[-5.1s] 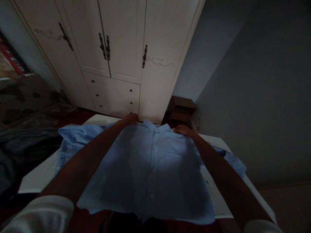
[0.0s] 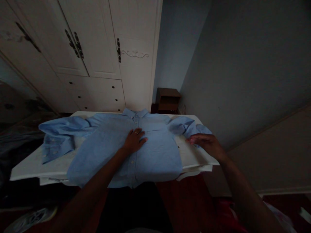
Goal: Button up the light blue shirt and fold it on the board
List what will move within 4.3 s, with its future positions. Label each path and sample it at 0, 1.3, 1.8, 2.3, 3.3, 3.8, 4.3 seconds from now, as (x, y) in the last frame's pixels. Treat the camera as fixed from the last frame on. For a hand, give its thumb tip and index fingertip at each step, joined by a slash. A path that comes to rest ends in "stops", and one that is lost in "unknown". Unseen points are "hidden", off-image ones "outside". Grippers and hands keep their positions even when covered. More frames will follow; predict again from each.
left hand: (146, 138)/(144, 133) (172, 136)/(168, 125) (172, 135)/(168, 125) (172, 135)/(167, 125) (172, 136)/(168, 124) (173, 137)/(167, 123) (172, 132)/(167, 124)

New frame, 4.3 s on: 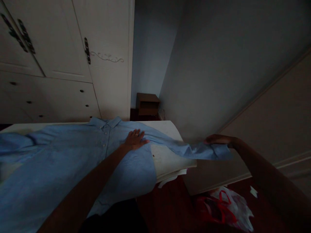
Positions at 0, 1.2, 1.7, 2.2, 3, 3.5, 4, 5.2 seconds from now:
left hand: (148, 141)/(144, 132) (148, 123)/(148, 120) (159, 138)/(152, 127) (128, 142)/(142, 147) outside/(69, 223) outside/(59, 226) (129, 127)/(130, 126) (141, 122)/(141, 119)

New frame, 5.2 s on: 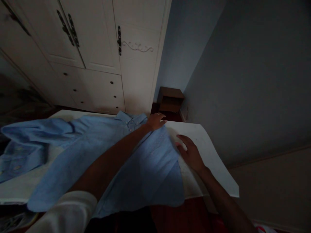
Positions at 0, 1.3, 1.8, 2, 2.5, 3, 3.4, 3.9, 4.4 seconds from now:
light blue button-up shirt: (122, 156) (122, 166) (117, 172) (112, 174) (75, 198) (29, 232) (82, 199) (103, 178) (112, 175)
left hand: (166, 122)/(166, 118) (21, 146)/(19, 139) (17, 154)/(15, 151) outside outside outside (74, 151)/(60, 133) (62, 150)/(72, 141) (51, 161)/(58, 151)
right hand: (176, 143)/(175, 135) (157, 148)/(160, 137) (119, 162)/(123, 151) (121, 163)/(124, 152) (77, 157)/(80, 136) (15, 141)/(15, 128) outside/(18, 94) (138, 194)/(134, 180) (139, 210)/(130, 214)

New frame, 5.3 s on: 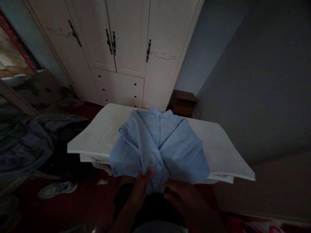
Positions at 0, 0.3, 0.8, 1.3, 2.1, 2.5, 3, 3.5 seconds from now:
left hand: (153, 168)/(154, 165) (152, 164)/(158, 162) (131, 154)/(132, 159) (120, 132)/(120, 131) (124, 139)/(131, 133) (124, 133)/(128, 135) (119, 129)/(120, 127) (125, 130)/(124, 133)
right hand: (164, 198)/(158, 191) (164, 159)/(162, 149) (139, 130)/(142, 125) unknown

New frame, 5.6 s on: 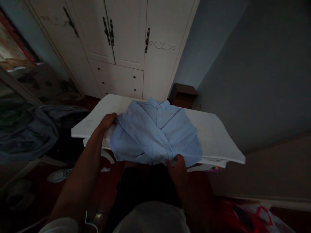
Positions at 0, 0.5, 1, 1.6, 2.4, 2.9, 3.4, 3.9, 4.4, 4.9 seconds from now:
right hand: (168, 160)/(173, 157) (177, 166)/(178, 170) unknown

